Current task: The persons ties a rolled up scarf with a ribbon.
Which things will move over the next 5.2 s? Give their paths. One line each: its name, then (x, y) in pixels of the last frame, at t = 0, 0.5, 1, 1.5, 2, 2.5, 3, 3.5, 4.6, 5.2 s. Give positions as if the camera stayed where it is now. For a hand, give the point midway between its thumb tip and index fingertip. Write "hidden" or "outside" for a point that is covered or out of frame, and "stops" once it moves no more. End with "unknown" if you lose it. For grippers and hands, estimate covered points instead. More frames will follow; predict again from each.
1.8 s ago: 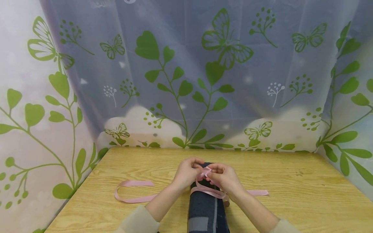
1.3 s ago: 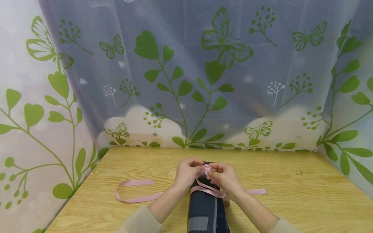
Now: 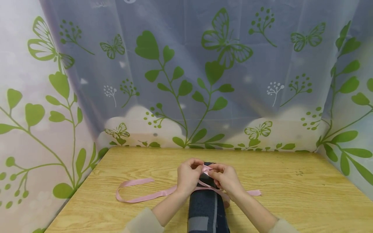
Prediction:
pink satin ribbon: (206, 170) (206, 171) (207, 173) (206, 174) (205, 175) (204, 177) (205, 178) (204, 174) stops
left hand: (202, 162) (203, 163) (202, 163) (203, 163) (203, 163) (202, 163) (202, 164) (201, 166) (196, 167) (197, 167)
right hand: (207, 167) (207, 168) (207, 174) (207, 174) (204, 173) (201, 175) (203, 176) (205, 164) (207, 163) (210, 161)

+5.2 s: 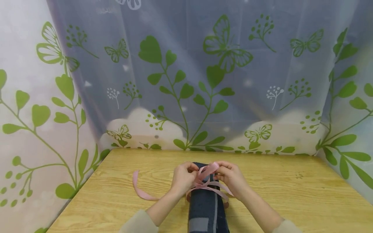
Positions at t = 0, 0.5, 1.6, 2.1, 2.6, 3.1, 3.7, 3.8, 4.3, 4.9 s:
pink satin ribbon: (203, 174) (202, 179) (209, 181) (210, 179) (211, 179) (212, 179) (213, 180) (213, 180) (210, 173) (210, 176)
left hand: (197, 168) (197, 168) (193, 167) (191, 167) (189, 166) (189, 166) stops
right hand: (211, 163) (212, 162) (222, 168) (231, 167) (241, 167) (251, 169) (263, 172) (264, 173) (269, 174) (270, 173)

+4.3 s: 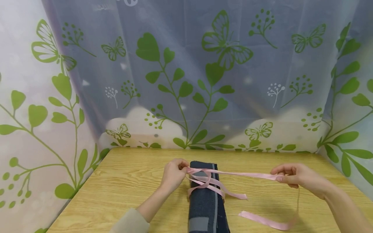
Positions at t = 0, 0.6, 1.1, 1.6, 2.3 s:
left hand: (188, 164) (186, 165) (181, 169) (180, 170) unknown

